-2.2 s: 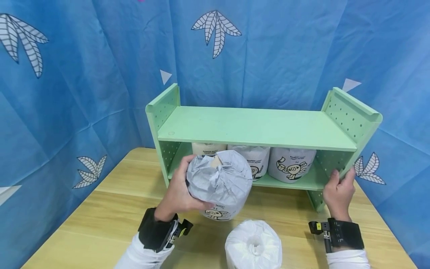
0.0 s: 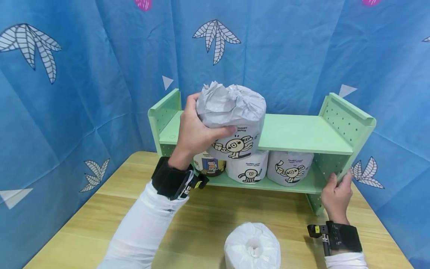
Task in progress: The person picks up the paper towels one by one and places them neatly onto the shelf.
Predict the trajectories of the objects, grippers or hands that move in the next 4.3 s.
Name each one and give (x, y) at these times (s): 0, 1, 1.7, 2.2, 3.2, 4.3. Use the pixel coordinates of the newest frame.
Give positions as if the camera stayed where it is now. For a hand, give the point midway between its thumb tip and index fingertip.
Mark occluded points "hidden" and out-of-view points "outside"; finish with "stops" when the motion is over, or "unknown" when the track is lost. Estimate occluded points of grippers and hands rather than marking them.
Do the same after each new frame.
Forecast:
gray-wrapped paper roll: (232, 120) (240, 112) (242, 111) stops
left hand: (216, 112) (226, 101) (231, 99) (232, 98) (174, 117) (162, 154)

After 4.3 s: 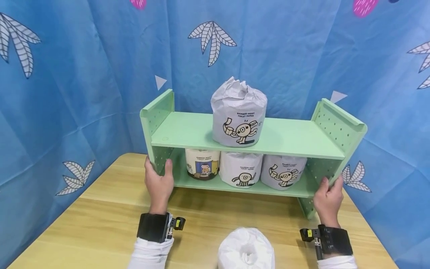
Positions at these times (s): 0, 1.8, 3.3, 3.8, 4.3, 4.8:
white-wrapped paper roll: (246, 255) (246, 255) (250, 247) (251, 247) (252, 246) (255, 241)
right hand: (328, 173) (259, 242) (250, 242) (253, 243) (255, 241) (258, 236)

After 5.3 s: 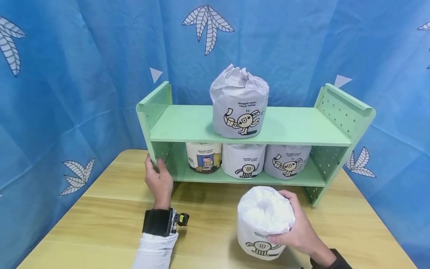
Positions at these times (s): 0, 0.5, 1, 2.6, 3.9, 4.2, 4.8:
white-wrapped paper roll: (265, 223) (269, 215) (274, 206) (276, 190) (287, 171) (290, 164) (295, 156)
right hand: (269, 215) (274, 206) (279, 198) (282, 182) (294, 162) (297, 155) (303, 144)

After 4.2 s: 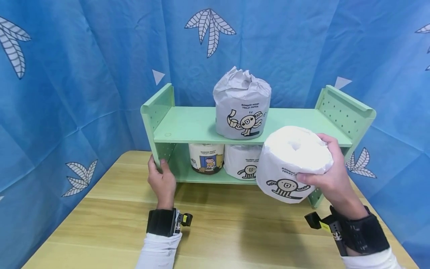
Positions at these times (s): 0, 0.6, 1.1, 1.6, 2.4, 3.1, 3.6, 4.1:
white-wrapped paper roll: (292, 164) (298, 156) (304, 148) (307, 135) (308, 121) (303, 111) (298, 111) (296, 110)
right hand: (299, 155) (305, 145) (314, 136) (317, 122) (319, 108) (312, 98) (305, 97) (301, 95)

